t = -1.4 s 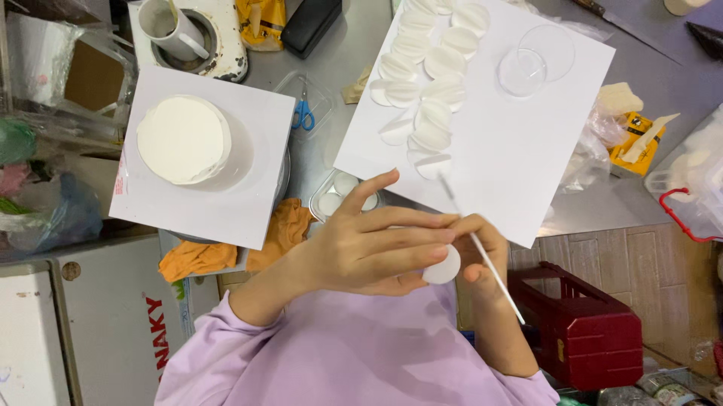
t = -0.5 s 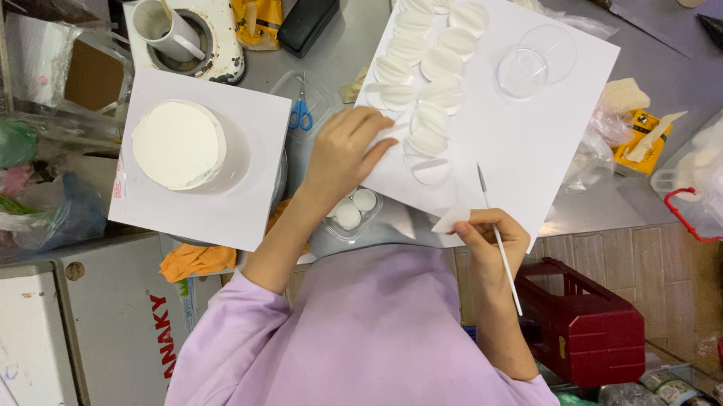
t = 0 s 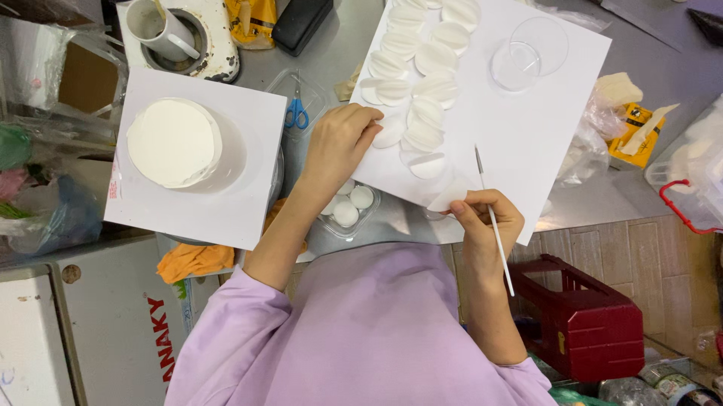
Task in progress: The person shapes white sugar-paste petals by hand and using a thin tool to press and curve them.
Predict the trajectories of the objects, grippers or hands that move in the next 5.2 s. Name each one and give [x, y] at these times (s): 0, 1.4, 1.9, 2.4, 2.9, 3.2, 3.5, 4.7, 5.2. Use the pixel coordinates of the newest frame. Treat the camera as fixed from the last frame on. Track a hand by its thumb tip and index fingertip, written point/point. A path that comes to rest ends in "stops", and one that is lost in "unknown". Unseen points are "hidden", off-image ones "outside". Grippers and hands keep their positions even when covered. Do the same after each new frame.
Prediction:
thin white brush: [494, 221] [457, 219] [456, 219] [449, 228] [458, 211] [463, 235] [520, 202] [472, 207] [507, 223]
white layered petal piece: [445, 198] [406, 186] [408, 191] [403, 209] [411, 199] [415, 223] [477, 178] [487, 174] [487, 174]
white folded petal: hidden hidden hidden hidden hidden hidden hidden [409, 195] [449, 196]
left hand: [379, 129]/[377, 118] [393, 193]/[383, 198] [403, 213]/[399, 199] [402, 203]/[390, 175] [408, 202]/[401, 197] [403, 219]/[404, 214] [418, 174]/[399, 162] [398, 182]/[392, 168] [408, 156]/[398, 150]
right hand: [454, 201]/[460, 199] [416, 192]/[419, 191] [417, 196]/[421, 192] [410, 210]/[417, 206] [415, 200]/[423, 189] [421, 231]/[427, 213] [490, 181]/[496, 174] [432, 195]/[434, 189] [465, 197]/[469, 191]

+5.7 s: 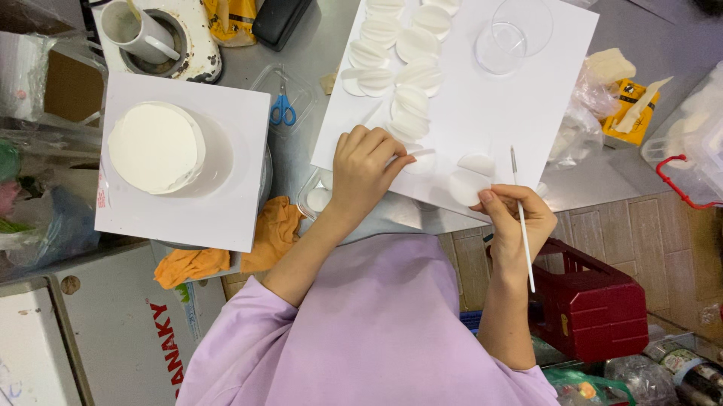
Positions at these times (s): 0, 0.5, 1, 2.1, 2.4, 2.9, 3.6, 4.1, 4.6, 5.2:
thin white brush: [522, 220] [482, 215] [484, 213] [483, 214] [474, 225] [565, 5] [525, 268] [540, 269] [531, 186] [512, 173]
white folded petal: [468, 187] [421, 190] [427, 205] [428, 212] [417, 208] [374, 197] [402, 223] [404, 230] [391, 192] [396, 197]
left hand: [414, 159]/[399, 157] [416, 177]/[425, 157] [410, 199]/[429, 182] [417, 238]/[424, 208] [398, 225]/[409, 197] [354, 207]/[371, 189] [372, 230]/[400, 212] [374, 234]/[404, 215] [371, 193]/[391, 176] [379, 207]/[393, 188]
right hand: [486, 192]/[490, 186] [443, 193]/[447, 187] [453, 198]/[451, 194] [439, 209]/[445, 194] [434, 222]/[441, 210] outside/[562, 2] [491, 290]/[473, 247] [493, 276]/[484, 234] [496, 174]/[504, 163] [483, 182]/[493, 161]

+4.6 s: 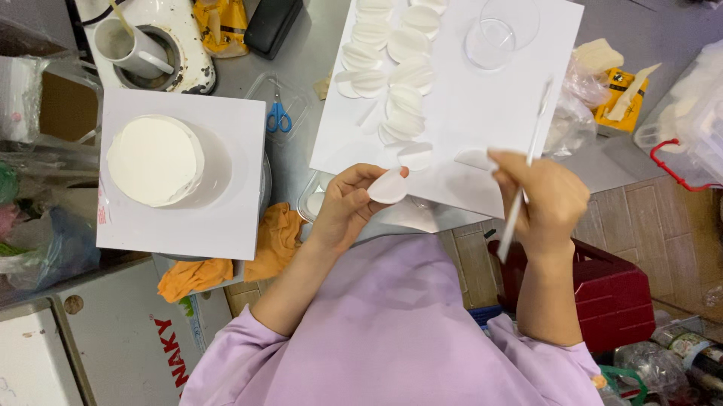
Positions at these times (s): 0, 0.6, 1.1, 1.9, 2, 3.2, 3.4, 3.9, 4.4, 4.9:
thin white brush: [525, 171] [506, 161] [465, 219] [455, 213] [458, 210] [460, 191] [562, 73] [579, 114] [480, 232] [470, 277]
white layered petal piece: [474, 159] [473, 163] [423, 209] [416, 205] [417, 201] [413, 203] [389, 206] [362, 201] [385, 213] [381, 209]
white folded petal: [387, 187] [393, 192] [414, 203] hidden hidden hidden hidden hidden hidden hidden
left hand: [367, 189]/[386, 172] [376, 202]/[389, 183] [401, 222]/[405, 194] [403, 222]/[405, 198] [400, 217]/[407, 197] [398, 208]/[402, 193] [379, 207]/[381, 193] [352, 193]/[354, 182] [373, 205]/[377, 192] [370, 201]/[374, 188]
right hand: [490, 162]/[498, 150] [478, 172]/[486, 150] [437, 220]/[435, 218] [431, 211]/[425, 211] [430, 208]/[426, 209] [432, 194]/[431, 168] [537, 54]/[525, 49] [525, 68]/[540, 70] [447, 223]/[445, 210] [431, 267]/[426, 256]

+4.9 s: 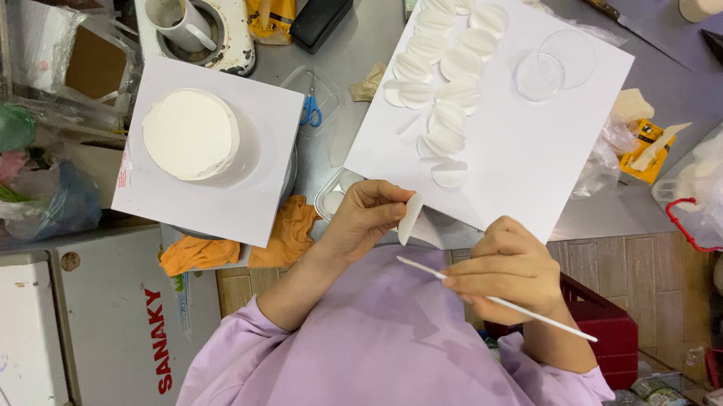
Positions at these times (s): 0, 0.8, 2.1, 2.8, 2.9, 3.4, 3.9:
thin white brush: [497, 299] [504, 235] [487, 224] [479, 219] [471, 221] [490, 224] [502, 242]
white layered petal piece: [409, 218] [449, 224] [439, 195] [428, 204] [420, 198] [442, 214] [459, 236]
left hand: [399, 207]/[406, 195] [411, 126]/[399, 119] [444, 208]/[422, 217] [429, 214]/[421, 192] [426, 208]/[415, 189] [196, 164]/[179, 163] [85, 215]/[60, 223]
right hand: [458, 283]/[455, 272] [463, 219]/[471, 212] [449, 199]/[457, 199] [436, 220]/[442, 209] [433, 222]/[438, 205] [447, 210]/[455, 204] [466, 227]/[473, 219]

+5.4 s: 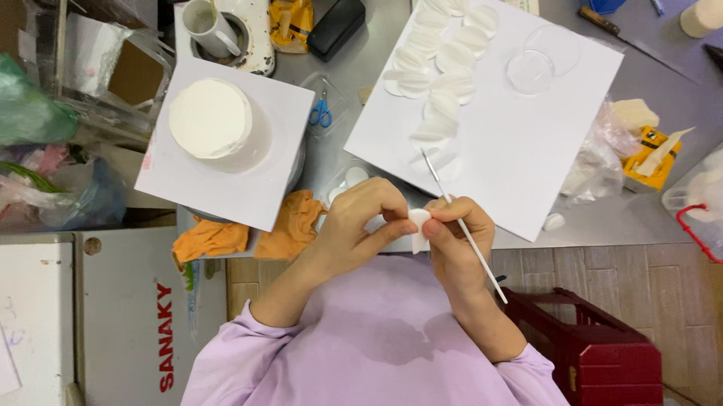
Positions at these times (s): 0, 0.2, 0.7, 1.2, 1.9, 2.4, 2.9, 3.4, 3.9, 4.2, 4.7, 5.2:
thin white brush: [464, 228] [431, 239] [467, 240] [566, 173] [634, 84] [548, 192] [549, 227] [526, 215] [519, 200] [506, 193] [508, 183] [503, 184]
white layered petal piece: [419, 228] [390, 246] [423, 227] [434, 184] [407, 181] [435, 192] [432, 186] [488, 208] [472, 186] [455, 173] [451, 163] [455, 160]
left hand: [417, 226]/[401, 216] [369, 193]/[368, 185] [421, 248]/[425, 201] [435, 192]/[436, 182] [401, 170]/[405, 165] [426, 179]/[432, 170] [423, 175]/[428, 164] [449, 170]/[447, 156] [445, 145]/[440, 142] [447, 155]/[442, 158] [441, 156]/[439, 156] [450, 161]/[441, 164]
right hand: [436, 220]/[441, 217] [395, 240]/[401, 237] [431, 231]/[442, 221] [548, 162]/[533, 146] [585, 57]/[581, 63] [509, 185]/[504, 174] [518, 235]/[501, 218] [494, 209]/[497, 197] [485, 186]/[493, 183] [466, 179]/[474, 173] [463, 167]/[469, 160] [461, 166]/[468, 159]

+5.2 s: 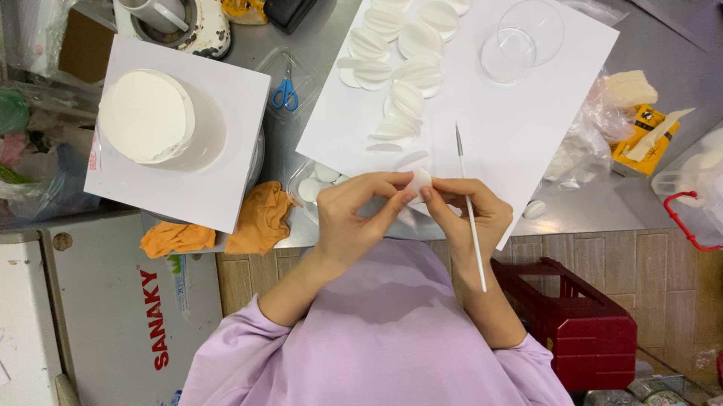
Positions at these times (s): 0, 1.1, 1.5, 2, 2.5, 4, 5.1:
thin white brush: [470, 209] [463, 213] [465, 214] [473, 224] [476, 229] [529, 260] [534, 267]
white layered petal piece: [417, 185] [409, 208] [414, 221] [420, 207] [429, 227] [487, 239] [496, 238]
left hand: [409, 192]/[399, 194] [415, 191]/[410, 183] [413, 234]/[404, 203] [431, 228]/[426, 179] [424, 263]/[439, 208] [474, 271]/[508, 220] [480, 267]/[516, 232]
right hand: [425, 188]/[433, 180] [419, 206]/[421, 197] [423, 215]/[425, 204] [419, 211]/[444, 201] [433, 236]/[457, 224] [506, 250]/[509, 249] [494, 255]/[512, 252]

